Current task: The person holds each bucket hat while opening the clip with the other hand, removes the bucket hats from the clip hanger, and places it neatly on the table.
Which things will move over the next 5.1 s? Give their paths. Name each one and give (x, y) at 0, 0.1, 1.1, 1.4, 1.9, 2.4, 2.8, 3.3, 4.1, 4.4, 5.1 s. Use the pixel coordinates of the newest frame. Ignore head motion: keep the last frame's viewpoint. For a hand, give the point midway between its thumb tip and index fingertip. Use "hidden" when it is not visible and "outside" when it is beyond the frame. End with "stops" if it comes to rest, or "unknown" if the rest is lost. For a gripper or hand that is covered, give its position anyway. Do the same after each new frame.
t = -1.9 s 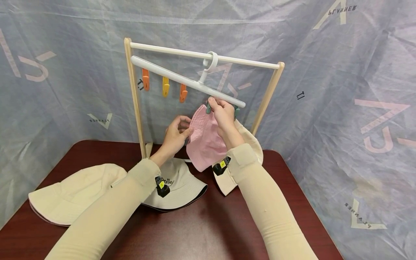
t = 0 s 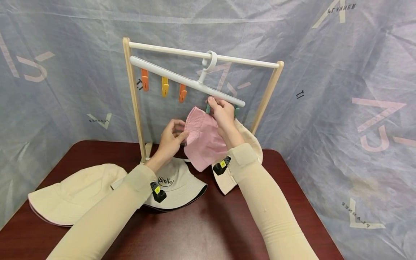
left hand: (188, 128) (187, 128) (183, 130) (182, 131) stops

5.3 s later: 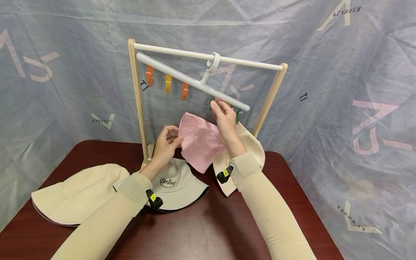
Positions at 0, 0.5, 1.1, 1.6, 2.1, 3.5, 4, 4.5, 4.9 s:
left hand: (181, 133) (182, 134) (183, 134) (181, 134) (180, 136) (177, 140) (175, 138) stops
right hand: (214, 99) (217, 107) (229, 119) (241, 132) (242, 141) (227, 151) (222, 153) (217, 156) (217, 158)

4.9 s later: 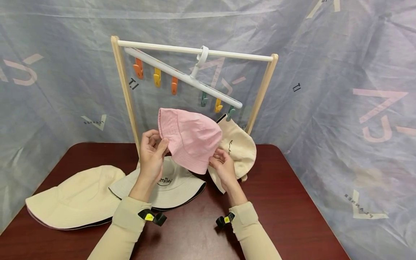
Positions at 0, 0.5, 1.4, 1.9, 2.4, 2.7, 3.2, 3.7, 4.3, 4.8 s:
pink bucket hat: (191, 139) (192, 139) (195, 141) (197, 147) (201, 157) (205, 165) (211, 175) (217, 174) (222, 172) (222, 175)
left hand: (163, 136) (163, 135) (164, 140) (166, 148) (169, 159) (173, 166) (181, 176) (190, 178) (195, 180) (193, 185)
right hand: (212, 154) (215, 153) (223, 152) (226, 155) (229, 161) (232, 167) (237, 175) (243, 172) stops

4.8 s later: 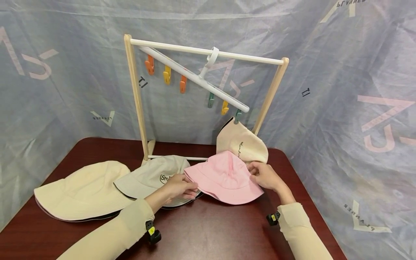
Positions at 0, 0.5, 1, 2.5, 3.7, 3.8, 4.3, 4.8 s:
left hand: (196, 186) (194, 189) (193, 191) (194, 195) (196, 152) (199, 147) (215, 132) (222, 126)
right hand: (250, 174) (247, 172) (248, 172) (249, 170) (256, 145) (256, 140) (255, 124) (250, 118)

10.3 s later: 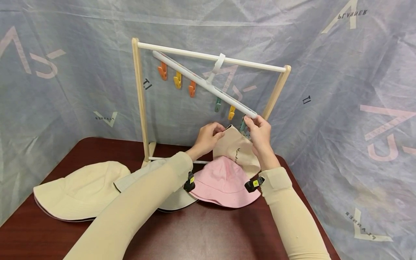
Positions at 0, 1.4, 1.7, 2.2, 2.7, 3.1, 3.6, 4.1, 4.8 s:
white clip hanger with colored pegs: (205, 85) (206, 85) (206, 86) (205, 87) (205, 87) (208, 87) (212, 89) stops
right hand: (245, 117) (249, 115) (249, 114) (249, 113) (250, 112) (254, 111) (255, 114) (258, 121) (268, 141)

